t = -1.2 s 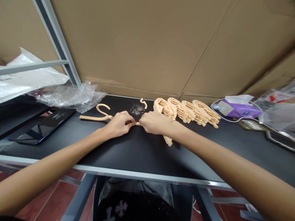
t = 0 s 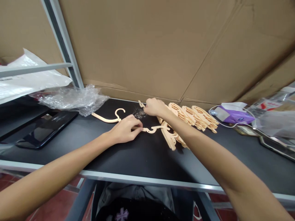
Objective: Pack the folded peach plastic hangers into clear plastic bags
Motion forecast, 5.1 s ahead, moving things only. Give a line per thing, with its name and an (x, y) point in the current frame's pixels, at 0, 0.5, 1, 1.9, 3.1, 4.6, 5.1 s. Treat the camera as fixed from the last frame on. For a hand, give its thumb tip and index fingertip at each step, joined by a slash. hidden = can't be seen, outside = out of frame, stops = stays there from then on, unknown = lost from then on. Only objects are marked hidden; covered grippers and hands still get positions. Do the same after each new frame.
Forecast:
peach folding plastic hanger: (119, 120) (121, 122) (118, 119) (144, 106) (171, 114) (173, 116) (175, 115)
small peach hook clip: (142, 104) (128, 102) (111, 89) (118, 90) (139, 125) (142, 131) (142, 131)
left hand: (141, 127)/(142, 129) (132, 106)/(130, 104) (111, 94)/(113, 93) (117, 93)/(119, 98) (138, 125)/(143, 125) (143, 132)/(147, 130) (143, 133)/(146, 135)
right hand: (146, 109)/(147, 108) (129, 119)/(130, 117) (111, 119)/(117, 121) (134, 108)/(137, 107) (160, 121)/(161, 122) (164, 124)/(163, 124) (166, 124)/(164, 125)

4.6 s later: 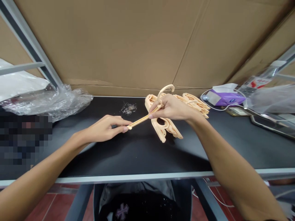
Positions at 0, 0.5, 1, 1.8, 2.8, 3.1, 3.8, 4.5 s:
peach folding plastic hanger: (159, 107) (161, 107) (161, 106) (163, 105) (166, 106) (165, 105) stops
small peach hook clip: (130, 128) (130, 128) (129, 130) (127, 135) (122, 136) (123, 135) (129, 130) (131, 128)
left hand: (129, 129)/(135, 126) (129, 130)/(134, 131) (130, 131)/(133, 137) (132, 133)/(137, 135) (133, 129)/(137, 136) (133, 130)/(135, 138) (133, 131)/(130, 140) (129, 130)/(130, 136)

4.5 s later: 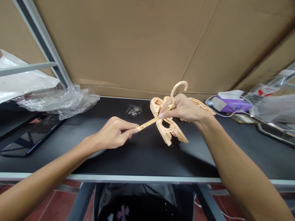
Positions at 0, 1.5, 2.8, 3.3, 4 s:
peach folding plastic hanger: (171, 107) (168, 107) (104, 120) (102, 120) (110, 128)
small peach hook clip: (138, 129) (135, 120) hidden hidden hidden
left hand: (136, 130)/(136, 137) (136, 122)/(132, 122) (66, 142)/(63, 147) (65, 143)/(60, 150) (74, 141)/(77, 137)
right hand: (159, 118)/(161, 118) (155, 116)/(161, 116) (145, 133)/(143, 129) (127, 130)/(130, 128) (129, 133)/(137, 129)

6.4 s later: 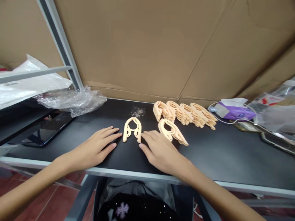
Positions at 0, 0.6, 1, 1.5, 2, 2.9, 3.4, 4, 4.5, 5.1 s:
peach folding plastic hanger: (132, 129) (132, 129) (133, 130) (134, 130) (170, 126) (171, 129) hidden hidden hidden hidden
stack of folded peach hangers: (172, 131) (172, 131) (172, 131) (172, 131) (172, 131) (172, 131) (189, 137) (225, 140) (230, 142) (230, 142)
left hand: (116, 145)/(122, 135) (118, 165)/(123, 140) (118, 167)/(129, 148) (112, 162)/(119, 150) (114, 163)/(121, 153) (147, 143)/(150, 131) (175, 143)/(176, 141) (214, 148)/(210, 141) (136, 120)/(142, 113) (90, 92)/(88, 88)
right hand: (142, 143)/(140, 140) (133, 177)/(139, 145) (133, 158)/(137, 135) (127, 144)/(130, 141) (170, 137)/(167, 131) (181, 122)/(179, 119) (194, 129)/(189, 126) (230, 132)/(222, 131) (194, 131)/(190, 121) (130, 134)/(130, 127)

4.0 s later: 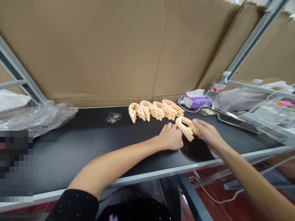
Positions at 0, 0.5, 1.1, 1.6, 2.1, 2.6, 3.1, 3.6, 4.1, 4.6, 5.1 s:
clear plastic bag: (51, 117) (51, 117) (50, 115) (107, 114) (107, 118) (98, 116) (81, 136) (111, 133) (109, 153) (118, 154) (118, 152)
clear plastic bag: hidden hidden (36, 119) (95, 110) (92, 103) (70, 103) (54, 113) (51, 116) stops
left hand: (182, 137)/(180, 132) (107, 128)/(113, 119) (51, 108)/(49, 103) (115, 136)/(120, 126) (82, 108)/(75, 105) (56, 99)/(58, 100) (43, 101)/(26, 95) (98, 143)/(100, 136) (91, 152)/(100, 135) (92, 168)/(100, 136) (93, 159)/(100, 133)
right hand: (191, 121)/(187, 121) (156, 128)/(154, 119) (104, 143)/(105, 136) (120, 112)/(121, 114) (125, 112)/(123, 114) (120, 118)/(119, 119) (102, 147)/(99, 140) (101, 149)/(92, 150) (118, 164)/(116, 143) (126, 166)/(123, 143) (127, 165)/(124, 143)

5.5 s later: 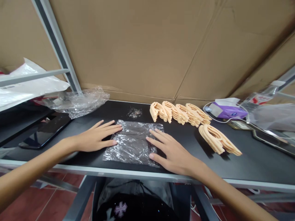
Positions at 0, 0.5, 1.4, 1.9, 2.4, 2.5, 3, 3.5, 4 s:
clear plastic bag: (134, 142) (134, 141) (134, 137) (136, 140) (133, 136) (133, 139) (133, 137) (143, 134) (140, 140)
left hand: (116, 143)/(123, 129) (134, 138)/(136, 123) (139, 139)/(144, 132) (135, 131)/(139, 126) (131, 123)/(135, 118) (131, 122)/(135, 117) (129, 116)/(136, 114) (129, 122)/(133, 119) (127, 118)/(132, 115)
right hand: (150, 157)/(146, 139) (152, 160)/(148, 141) (153, 159)/(150, 140) (157, 150)/(151, 143) (146, 144)/(143, 133) (146, 144)/(141, 139) (137, 145)/(130, 134) (140, 139)/(135, 132) (131, 149)/(129, 127)

